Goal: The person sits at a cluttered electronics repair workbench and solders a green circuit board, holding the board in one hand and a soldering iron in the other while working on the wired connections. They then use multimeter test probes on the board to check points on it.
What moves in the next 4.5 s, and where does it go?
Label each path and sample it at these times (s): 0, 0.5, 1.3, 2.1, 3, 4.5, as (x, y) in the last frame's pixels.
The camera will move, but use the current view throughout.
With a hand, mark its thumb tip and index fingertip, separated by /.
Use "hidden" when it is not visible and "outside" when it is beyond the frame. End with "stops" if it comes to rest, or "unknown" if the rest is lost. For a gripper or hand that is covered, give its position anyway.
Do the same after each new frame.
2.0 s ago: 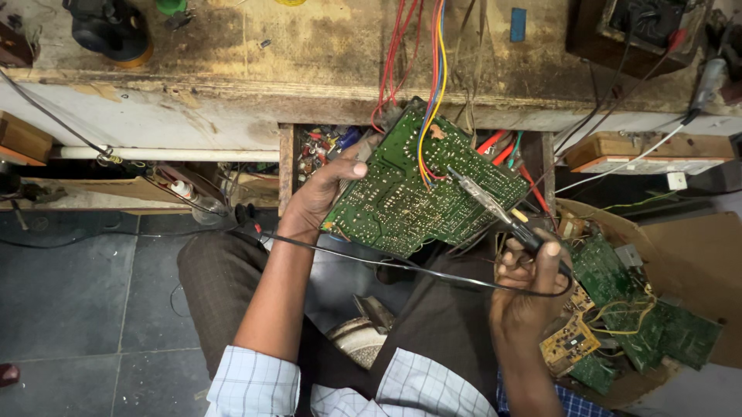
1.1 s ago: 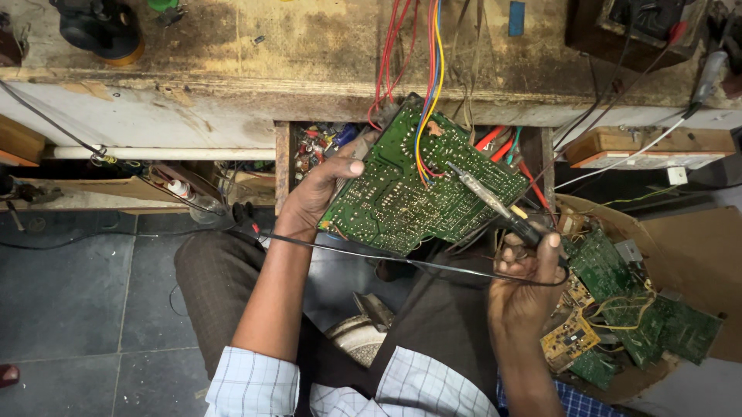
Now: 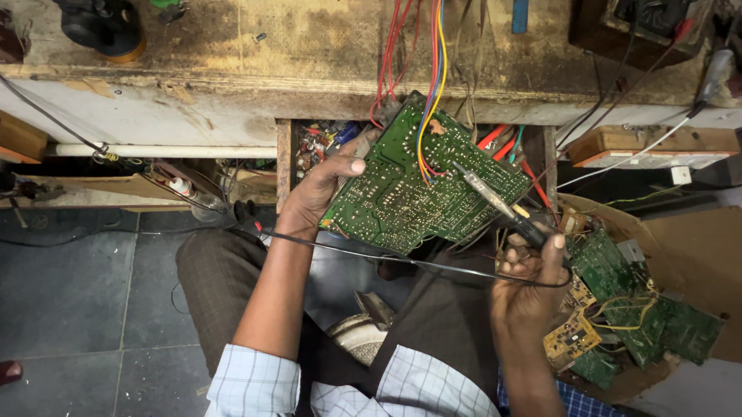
soldering iron with black handle: (511, 213) (511, 213) (508, 224) (505, 223) (493, 234) (499, 236)
right hand: (565, 242)/(541, 230) (563, 238)/(538, 226) (565, 249)/(541, 238) (554, 245)/(532, 235) (532, 269)/(521, 245) (533, 280)/(532, 252)

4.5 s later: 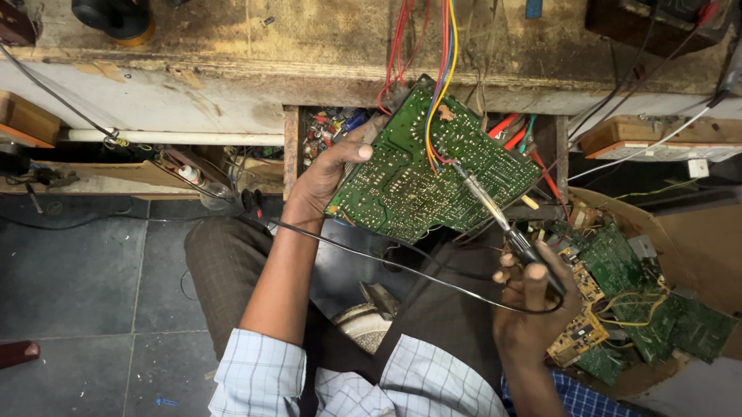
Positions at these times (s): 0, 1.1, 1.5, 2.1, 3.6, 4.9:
soldering iron with black handle: (507, 227) (494, 227) (491, 226) (487, 228) (508, 229) (519, 175)
left hand: (366, 153)/(407, 115) (358, 154)/(400, 120) (357, 153)/(397, 121) (354, 153)/(394, 120) (346, 154)/(382, 127) (397, 83)/(387, 77)
right hand: (540, 271)/(540, 244) (530, 260)/(523, 238) (526, 261)/(520, 238) (517, 261)/(519, 239) (546, 263)/(534, 243) (566, 206)/(547, 192)

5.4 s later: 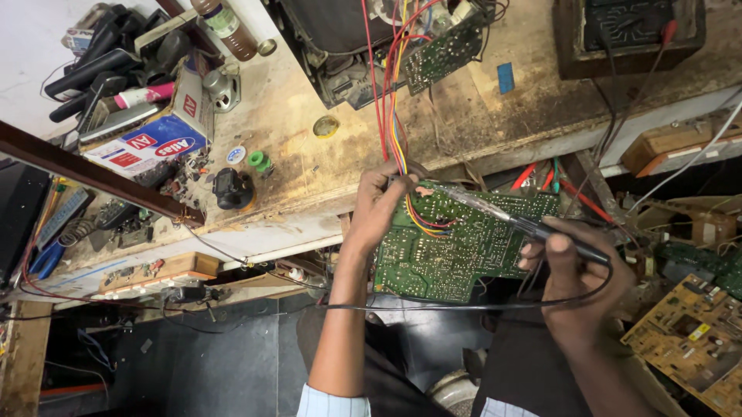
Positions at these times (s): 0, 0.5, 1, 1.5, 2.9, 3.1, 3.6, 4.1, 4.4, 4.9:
left hand: (411, 180)/(420, 181) (415, 177)/(429, 177) (420, 177)/(433, 174) stops

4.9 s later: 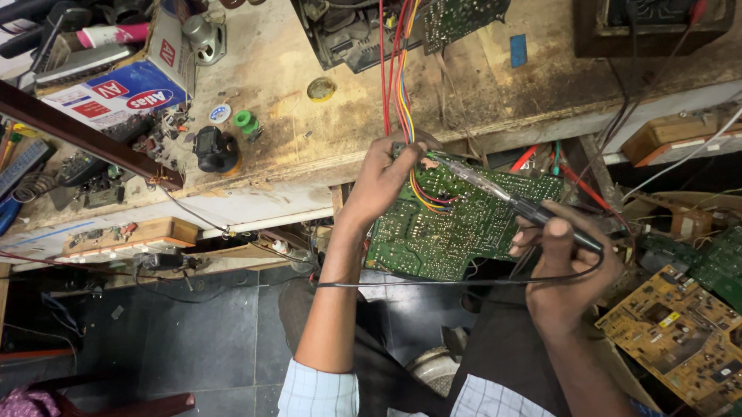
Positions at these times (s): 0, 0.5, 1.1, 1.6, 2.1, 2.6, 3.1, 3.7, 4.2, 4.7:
left hand: (419, 145)/(434, 149) (418, 146)/(434, 150) (419, 144)/(434, 148) (421, 143)/(434, 147) (418, 145)/(432, 149) (411, 148)/(429, 152) stops
right hand: (560, 224)/(549, 207) (559, 228)/(551, 209) (532, 228)/(542, 208) (530, 229)/(540, 209) (534, 231)/(542, 209) (541, 225)/(543, 203) (558, 220)/(553, 203) (546, 224)/(541, 207) (544, 227)/(543, 208) (535, 223)/(532, 203)

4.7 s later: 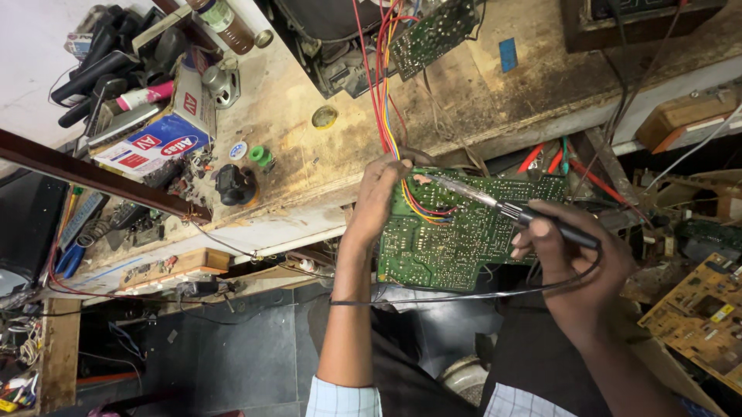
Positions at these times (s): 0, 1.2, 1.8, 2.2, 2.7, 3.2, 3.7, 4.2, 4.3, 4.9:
soldering iron with black handle: (504, 208) (505, 214) (535, 214) (470, 205) (159, 293) (76, 270) (60, 279) (55, 275) (62, 267) hidden
left hand: (406, 165)/(424, 167) (408, 166)/(426, 167) (407, 163)/(419, 155) (375, 236)/(352, 226) (172, 289)/(159, 283) (89, 270)/(76, 267) (64, 269)/(56, 272) (49, 266)/(44, 270) (57, 263)/(50, 265) (295, 239)/(292, 230)
right hand: (538, 225)/(535, 205) (537, 231)/(536, 211) (577, 228)/(566, 218) (478, 229)/(485, 198) (320, 329)/(294, 280) (473, 324)/(459, 304) (469, 317)/(462, 303) (470, 317)/(467, 309) (471, 319)/(469, 311) (604, 243)/(617, 227)

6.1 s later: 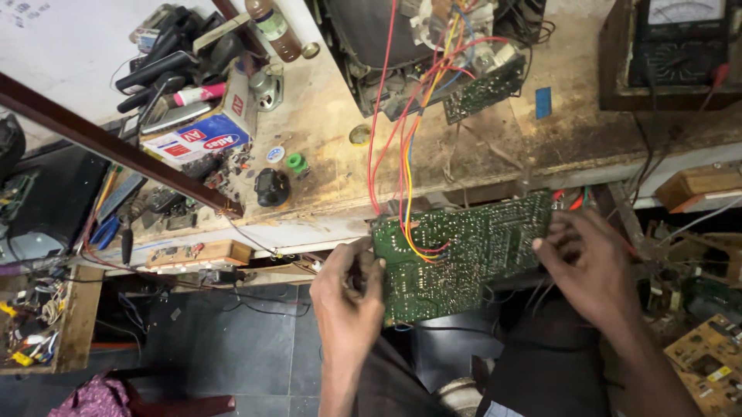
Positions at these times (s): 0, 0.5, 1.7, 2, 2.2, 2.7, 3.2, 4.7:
green circuit board with colored wires: (459, 255) (410, 218) (419, 225) (440, 242) (453, 239) (469, 245) (470, 245) (423, 251)
left hand: (375, 260)/(366, 254) (333, 282)/(329, 259) (348, 285)/(344, 266) (342, 254)/(334, 232) (371, 229)/(364, 206) (390, 222)/(387, 194) (422, 198)/(390, 178) (380, 190)/(380, 185)
right hand: (541, 244)/(553, 220) (503, 176)/(478, 186) (499, 161)/(485, 164) (527, 194)/(531, 209) (545, 209)/(551, 227) (562, 225)/(563, 247) (563, 223)/(561, 245) (500, 293)/(493, 312)

